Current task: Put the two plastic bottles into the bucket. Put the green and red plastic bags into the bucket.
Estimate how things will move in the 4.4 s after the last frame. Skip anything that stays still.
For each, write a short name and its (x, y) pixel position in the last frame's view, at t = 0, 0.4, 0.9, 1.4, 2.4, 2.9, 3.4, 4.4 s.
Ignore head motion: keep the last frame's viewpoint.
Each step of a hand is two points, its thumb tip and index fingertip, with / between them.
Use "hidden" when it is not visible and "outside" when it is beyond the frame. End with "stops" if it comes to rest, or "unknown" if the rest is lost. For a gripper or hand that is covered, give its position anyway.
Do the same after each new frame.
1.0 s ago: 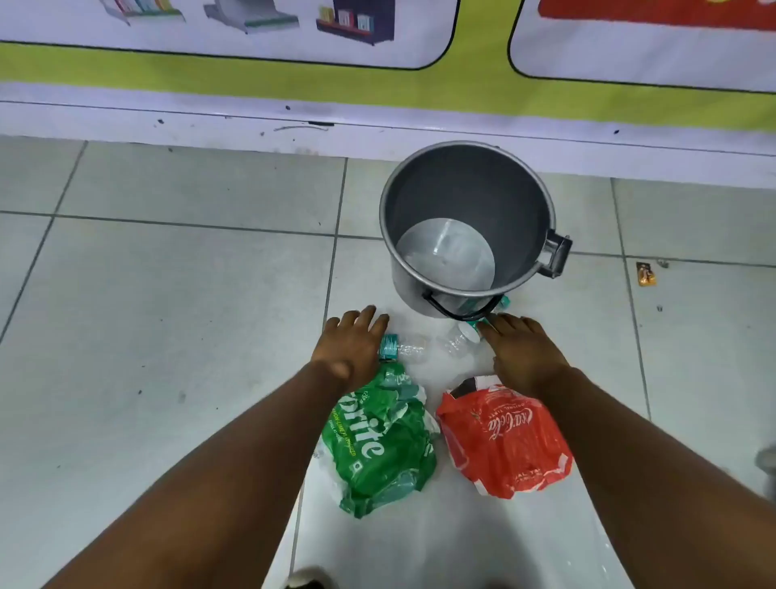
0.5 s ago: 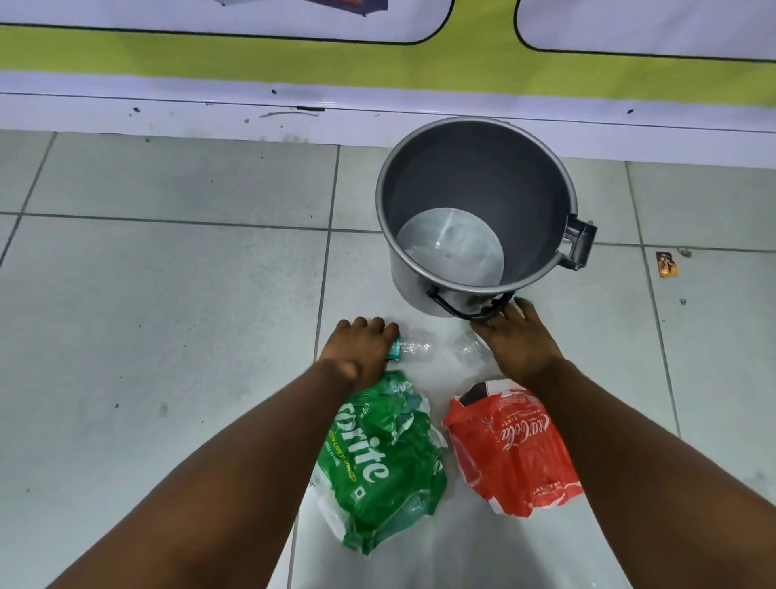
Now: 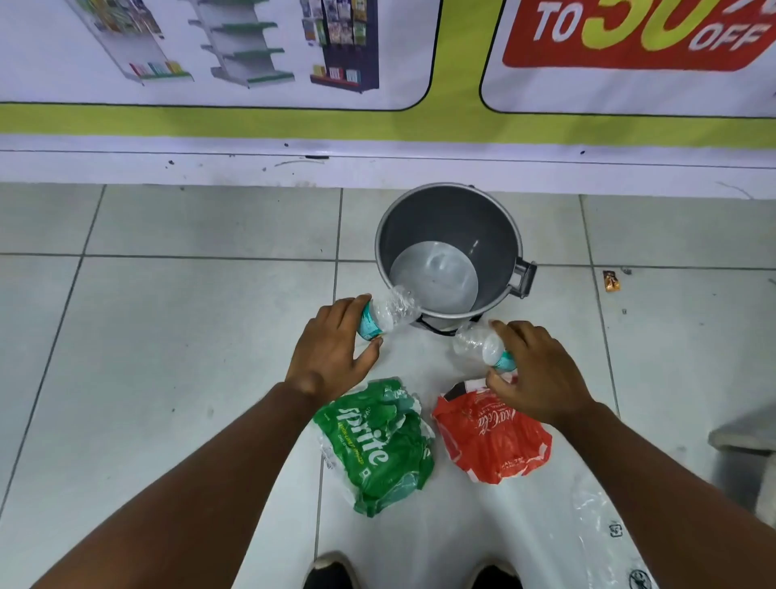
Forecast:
clear plastic bottle with teal label: (381, 316) (380, 259) (348, 256) (435, 206) (455, 267) (455, 267) (455, 267) hidden
clear plastic bottle with teal label: (489, 347) (474, 229) (435, 283) (435, 283) (435, 283) (435, 283) (435, 283) hidden
green Sprite plastic bag: (376, 443) (376, 443) (376, 443) (376, 443) (376, 443) (377, 441) (397, 417) (464, 226)
red Coca-Cola plastic bag: (491, 431) (491, 431) (491, 431) (491, 431) (491, 431) (484, 432) (488, 439) (614, 272)
left hand: (380, 339)/(364, 297) (386, 286)/(358, 242) (368, 277)/(333, 238) (473, 225)/(443, 192) (399, 455)/(377, 384) (391, 478)/(395, 398) (387, 427)/(388, 388) (492, 264)/(458, 177)
right hand: (486, 376)/(494, 327) (463, 248)/(489, 205) (458, 238)/(502, 187) (545, 291)/(573, 226) (490, 449)/(476, 379) (481, 472)/(467, 389) (487, 433)/(483, 395) (607, 268)/(632, 221)

